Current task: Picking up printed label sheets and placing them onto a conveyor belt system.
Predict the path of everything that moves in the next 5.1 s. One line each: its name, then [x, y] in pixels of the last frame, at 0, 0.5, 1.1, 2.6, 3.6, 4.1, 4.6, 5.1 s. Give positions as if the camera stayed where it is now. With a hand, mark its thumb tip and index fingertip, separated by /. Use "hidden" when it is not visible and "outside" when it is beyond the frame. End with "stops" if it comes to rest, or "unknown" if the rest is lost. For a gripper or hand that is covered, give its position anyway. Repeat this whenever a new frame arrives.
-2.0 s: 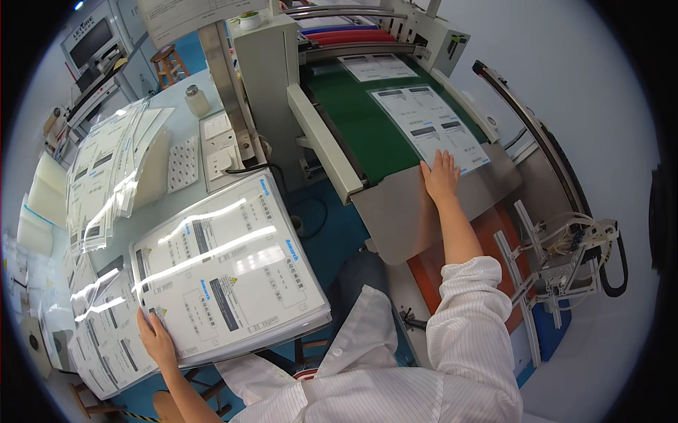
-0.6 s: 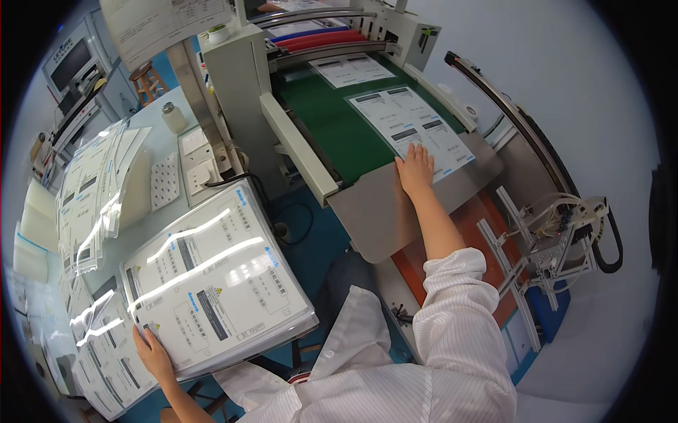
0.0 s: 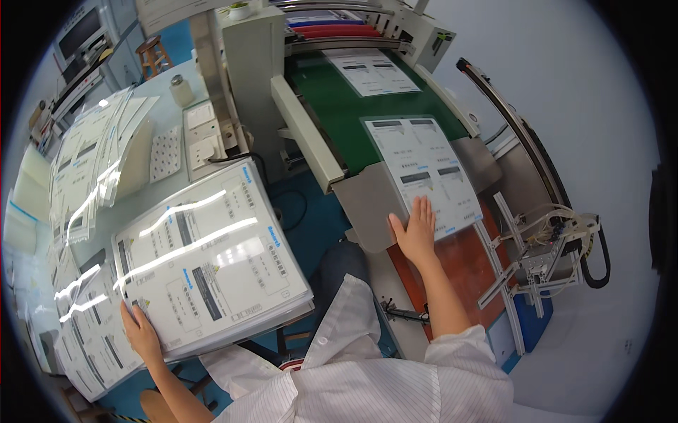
printed label sheet: [422, 171] [421, 183] [204, 271] [209, 258] stops
printed label sheet: [372, 73] [372, 73] [372, 73] [372, 73] [411, 119] [411, 118] [412, 118] [422, 119]
left hand: [134, 308]/[123, 302] [142, 305]/[128, 299] [119, 313]/[136, 302] [134, 311]/[124, 299] [132, 317]/[124, 311] [133, 316]/[125, 310] [135, 314]/[127, 309] [140, 314]/[131, 311]
right hand: [392, 218]/[420, 198] [412, 236]/[409, 214] [308, 314]/[286, 315] [394, 189]/[399, 174] [403, 154]/[420, 143] [406, 162]/[418, 150] [410, 154]/[411, 150] [434, 157]/[436, 156]

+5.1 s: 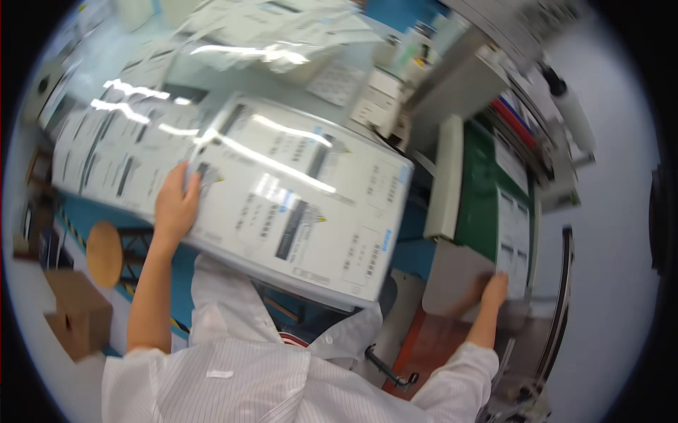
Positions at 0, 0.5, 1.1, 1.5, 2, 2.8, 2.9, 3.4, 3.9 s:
printed label sheet: [514, 243] [512, 247] [492, 297] [482, 285] [270, 222] [287, 196] [287, 197] [294, 193] [295, 197]
left hand: [194, 176]/[186, 163] [194, 175]/[185, 164] [189, 165]/[183, 154] [189, 171]/[181, 156] [164, 164]/[185, 173] [178, 202]/[173, 198] [180, 204]/[174, 195] [198, 180]/[193, 158] [205, 189]/[198, 158]
right hand: [496, 276]/[497, 276] [485, 268]/[499, 275] [418, 319]/[442, 307] [442, 316]/[448, 303] [366, 323]/[354, 318] [384, 305]/[377, 278] [389, 309]/[381, 281] [394, 261]/[389, 256] [389, 265]/[392, 258]

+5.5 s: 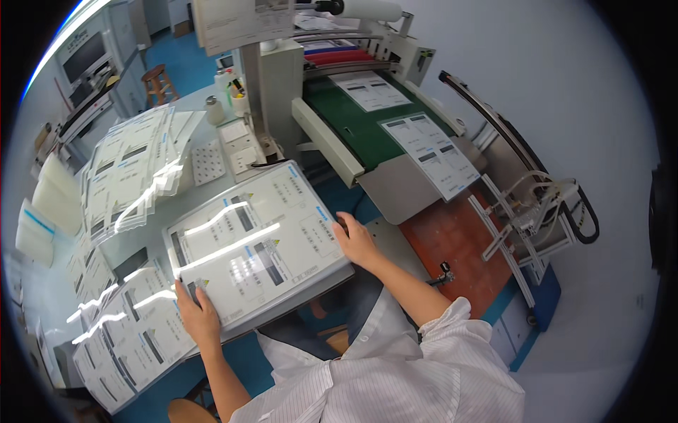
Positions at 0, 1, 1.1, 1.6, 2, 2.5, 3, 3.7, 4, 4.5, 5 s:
printed label sheet: [430, 153] [372, 144] [303, 152] [244, 257] [243, 251] [248, 252] [252, 251] [252, 247] [252, 247] [252, 247] hidden
printed label sheet: [370, 91] [370, 91] [370, 91] [370, 91] [370, 91] [370, 91] [370, 91] [370, 91] [429, 154] [391, 146] [273, 248]
left hand: [197, 292]/[178, 282] [194, 289]/[173, 280] [191, 294]/[180, 286] [197, 305]/[197, 305] [191, 310]/[190, 308] [192, 312]/[187, 311] [171, 323]/[172, 311] [177, 314]/[174, 309] [176, 314]/[173, 308] [188, 302]/[182, 296] [201, 307]/[209, 306]
right hand: [342, 221]/[343, 212] [421, 214]/[411, 199] [393, 249]/[377, 241] [358, 258]/[339, 255] [355, 258]/[331, 249] [354, 259]/[334, 243] [352, 253]/[348, 232] [402, 207]/[395, 189] [438, 200]/[440, 179] [428, 206]/[416, 188] [366, 274]/[348, 275]

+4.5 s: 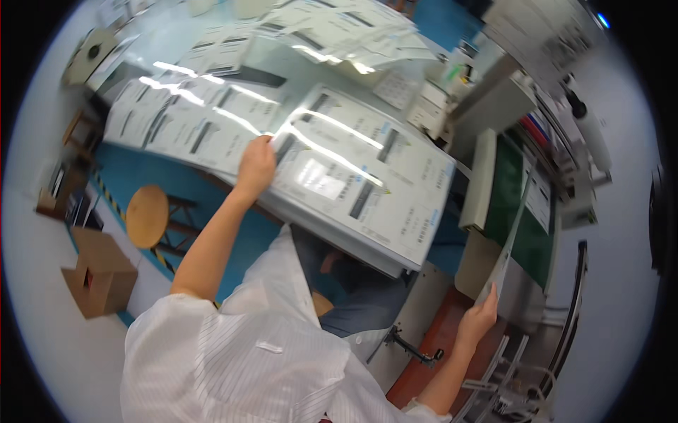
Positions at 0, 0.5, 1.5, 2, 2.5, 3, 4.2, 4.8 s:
printed label sheet: [509, 238] [355, 191] [358, 171] [357, 176] [357, 175] [357, 175] [357, 175] hidden
printed label sheet: [539, 199] [539, 199] [539, 199] [539, 199] [539, 199] [522, 271] [489, 183] [358, 187]
left hand: [269, 145]/[270, 137] [279, 158]/[282, 165] [265, 157]/[263, 145] [244, 142]/[257, 140] [254, 145]/[258, 140] [245, 144]/[246, 138] [266, 144]/[267, 137] [278, 150]/[274, 145]
right hand: [485, 303]/[495, 282] [404, 288]/[396, 273] [410, 268]/[410, 239] [427, 253]/[429, 239] [466, 264]/[468, 253] [497, 280]/[513, 284] [476, 281]/[481, 262] [405, 272]/[399, 260]

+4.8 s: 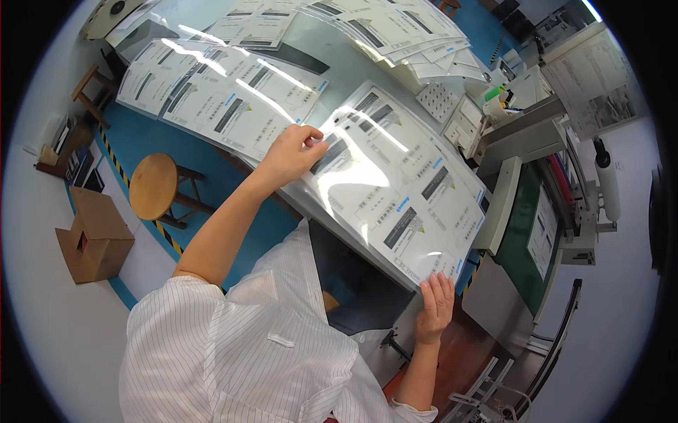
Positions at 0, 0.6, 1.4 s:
printed label sheet: [397, 201] [431, 186] [447, 211]
left hand: [324, 147]/[317, 138] [308, 142]/[309, 129] [291, 132]/[301, 132]
right hand: [426, 292]/[425, 281] [421, 285]/[421, 265] [438, 282]/[448, 267]

